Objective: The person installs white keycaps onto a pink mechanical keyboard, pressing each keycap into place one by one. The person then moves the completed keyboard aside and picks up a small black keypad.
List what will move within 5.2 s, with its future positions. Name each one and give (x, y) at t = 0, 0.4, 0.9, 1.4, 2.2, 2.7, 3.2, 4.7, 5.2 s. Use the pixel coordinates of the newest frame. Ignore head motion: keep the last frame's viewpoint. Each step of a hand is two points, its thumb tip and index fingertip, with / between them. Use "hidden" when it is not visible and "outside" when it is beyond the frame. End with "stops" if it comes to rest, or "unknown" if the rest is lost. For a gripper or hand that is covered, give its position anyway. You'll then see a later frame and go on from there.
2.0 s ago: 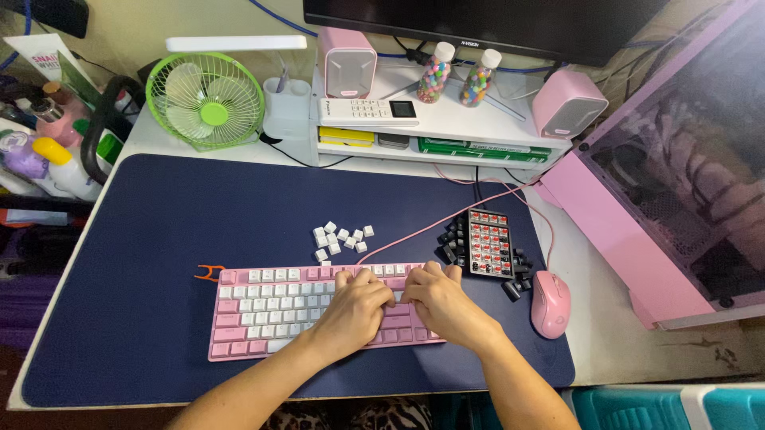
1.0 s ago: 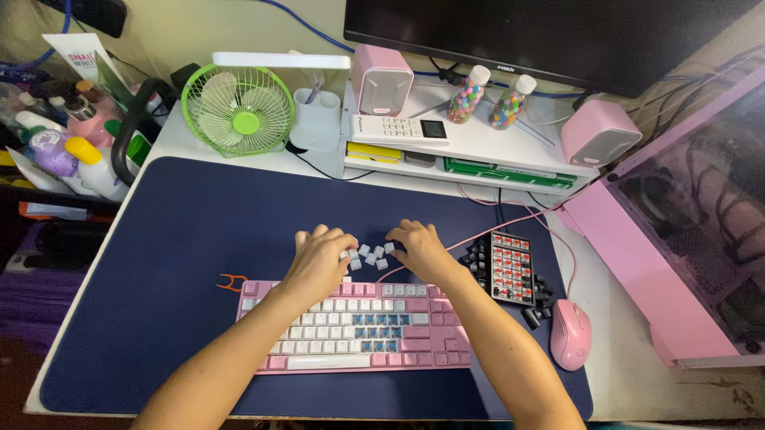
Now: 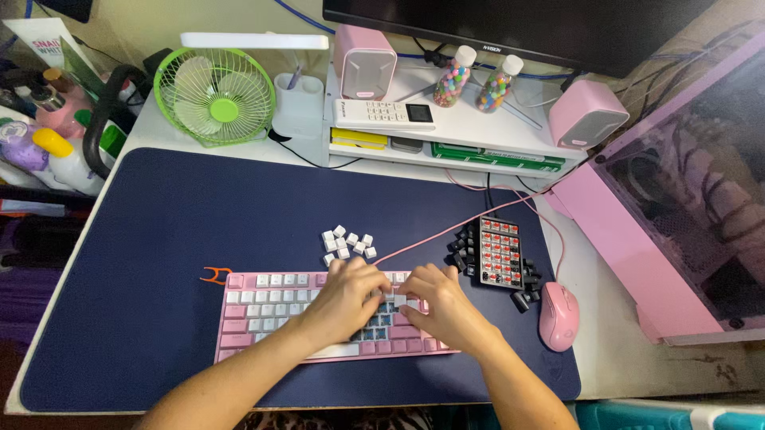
white keycap: (367, 239) (367, 239) (367, 239) (367, 239) (367, 239) (367, 239) (367, 239) (386, 306) hidden
left hand: (387, 299)/(389, 297) (390, 314)/(389, 310) (391, 313)/(388, 308) (394, 312)/(389, 310) (390, 313)/(385, 316) (390, 312)/(386, 313) (360, 278)/(362, 274) (372, 310)/(372, 307) (382, 315)/(381, 307)
right hand: (403, 313)/(400, 297) (401, 320)/(398, 304) (401, 315)/(396, 305) (400, 307)/(400, 306) (401, 308)/(399, 309) (401, 309)/(400, 309) (403, 267)/(401, 263) (387, 321)/(388, 304) (389, 319)/(385, 307)

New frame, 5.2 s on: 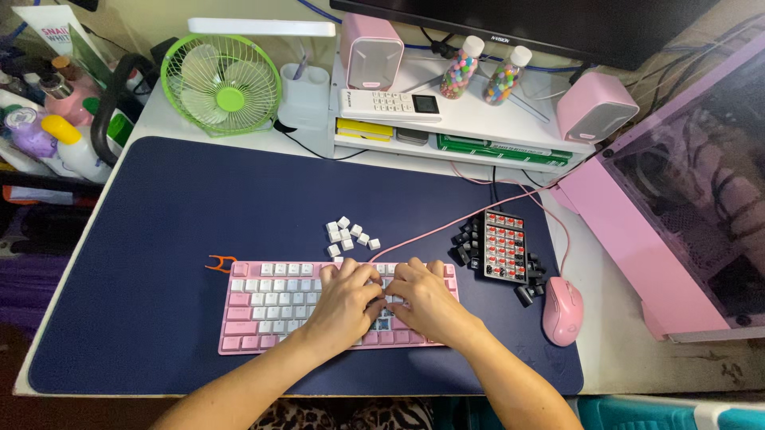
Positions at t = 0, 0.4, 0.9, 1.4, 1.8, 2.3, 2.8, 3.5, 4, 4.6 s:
white keycap: (356, 229) (356, 229) (356, 229) (356, 229) (356, 229) (356, 229) (355, 230) (360, 229) (380, 295) hidden
left hand: (385, 306)/(384, 298) (384, 306)/(383, 296) (383, 302)/(381, 298) (379, 304)/(379, 305) (379, 291)/(376, 288) (342, 263)/(343, 259) (327, 251)/(328, 246) (338, 263)/(342, 257) (356, 293)/(358, 285) (374, 310)/(370, 300)
right hand: (392, 310)/(388, 298) (389, 309)/(391, 300) (395, 312)/(395, 307) (389, 308)/(393, 309) (398, 298)/(398, 299) (392, 253)/(388, 247) (359, 238)/(362, 226) (360, 237)/(363, 228) (381, 309)/(384, 295) (379, 310)/(377, 298)

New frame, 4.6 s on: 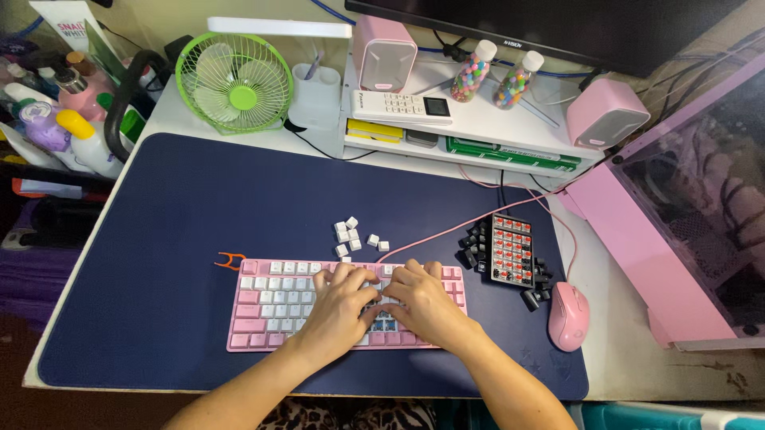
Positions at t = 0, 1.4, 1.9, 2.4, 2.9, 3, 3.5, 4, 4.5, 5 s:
white keycap: (351, 222) (351, 222) (351, 222) (351, 222) (351, 222) (351, 222) (354, 222) (362, 219) (377, 255) (372, 299)
left hand: (381, 311)/(377, 301) (377, 309)/(377, 300) (375, 308)/(376, 302) (375, 307)/(375, 304) (346, 268)/(347, 260) (340, 264)/(342, 257) (331, 261)/(332, 254) (334, 260)/(335, 253) (344, 276)/(347, 268) (358, 303)/(362, 292)
right hand: (386, 312)/(385, 299) (386, 311)/(388, 309) (385, 310)/(386, 305) (395, 315)/(386, 308) (389, 259)/(384, 251) (380, 252)/(373, 240) (363, 220)/(358, 217) (363, 225)/(362, 215) (381, 266)/(383, 252) (371, 312)/(373, 300)

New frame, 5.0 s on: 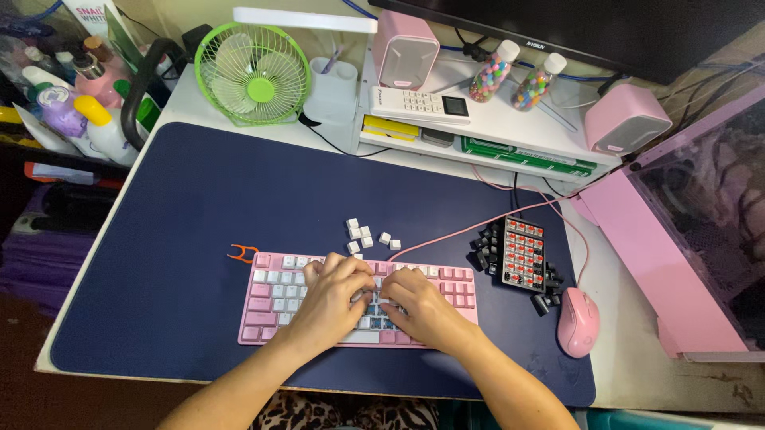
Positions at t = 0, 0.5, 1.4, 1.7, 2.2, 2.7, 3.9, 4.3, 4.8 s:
left hand: (368, 301)/(372, 291) (374, 309)/(374, 298) (377, 305)/(376, 299) (378, 305)/(377, 295) (380, 306)/(380, 292) (378, 306)/(376, 294) (365, 288)/(364, 287) (336, 251)/(342, 241) (337, 229)/(355, 218)
right hand: (381, 311)/(384, 299) (379, 308)/(379, 300) (386, 308)/(386, 307) (391, 307)/(389, 304) (391, 310)/(387, 306) (385, 306)/(388, 303) (389, 300)/(389, 297) (385, 286)/(385, 280) (375, 236)/(370, 228)

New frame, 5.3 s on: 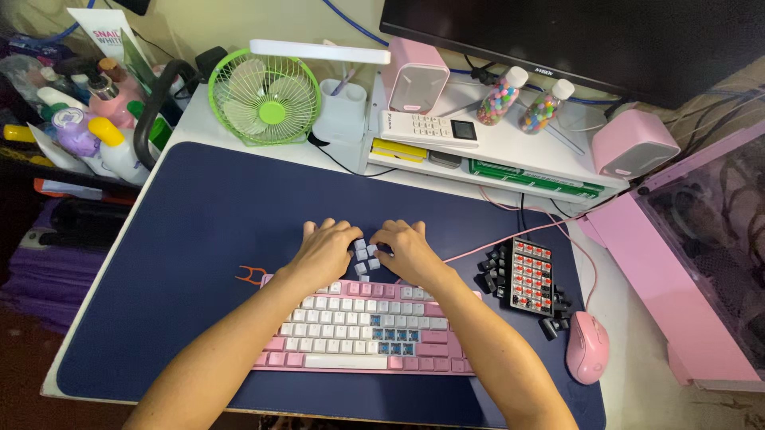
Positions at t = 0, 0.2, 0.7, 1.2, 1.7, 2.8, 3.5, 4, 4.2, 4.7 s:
white keycap: (372, 250) (372, 249) (403, 272) (411, 347) (411, 349) hidden hidden (409, 350) (410, 350) hidden
left hand: (346, 254)/(359, 239) (348, 253)/(360, 238) (375, 292)/(378, 274) (394, 353)/(401, 343) (396, 354)/(400, 354) (388, 353)/(399, 353) (383, 345)/(390, 345) (386, 348)/(393, 348) (389, 348)/(396, 350) (392, 349)/(399, 349)
right hand: (378, 255)/(374, 245) (376, 255)/(374, 244) (404, 287)/(409, 272) (415, 359)/(415, 344) (412, 363)/(412, 347) (411, 352)/(412, 347) (406, 357)/(408, 345) (406, 360)/(408, 343) (411, 362)/(408, 345) (412, 357)/(410, 343)

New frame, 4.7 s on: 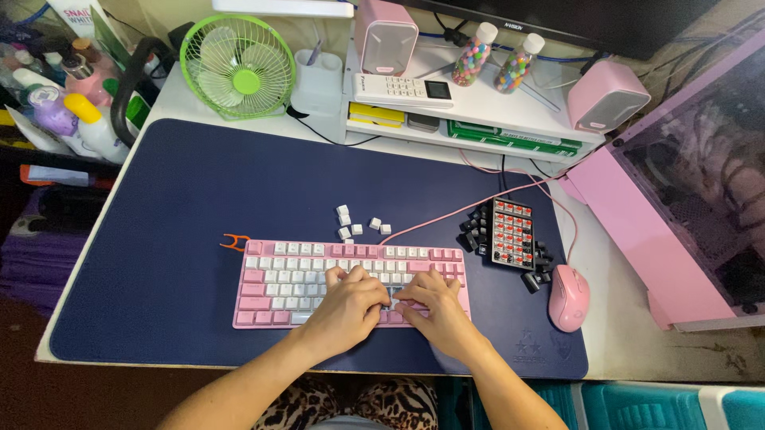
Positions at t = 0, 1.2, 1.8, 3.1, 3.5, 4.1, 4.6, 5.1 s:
left hand: (379, 306)/(386, 307) (378, 309)/(386, 306) (379, 310)/(386, 308) (375, 315)/(387, 314) (370, 301)/(378, 301) (325, 244)/(330, 236) (324, 235)/(330, 234) (340, 239)/(343, 234)
right hand: (399, 314)/(397, 302) (399, 318)/(398, 302) (399, 316)/(397, 305) (398, 308)/(403, 313) (403, 299)/(401, 295) (368, 230)/(365, 226) (366, 232)/(358, 225) (361, 238)/(361, 228)

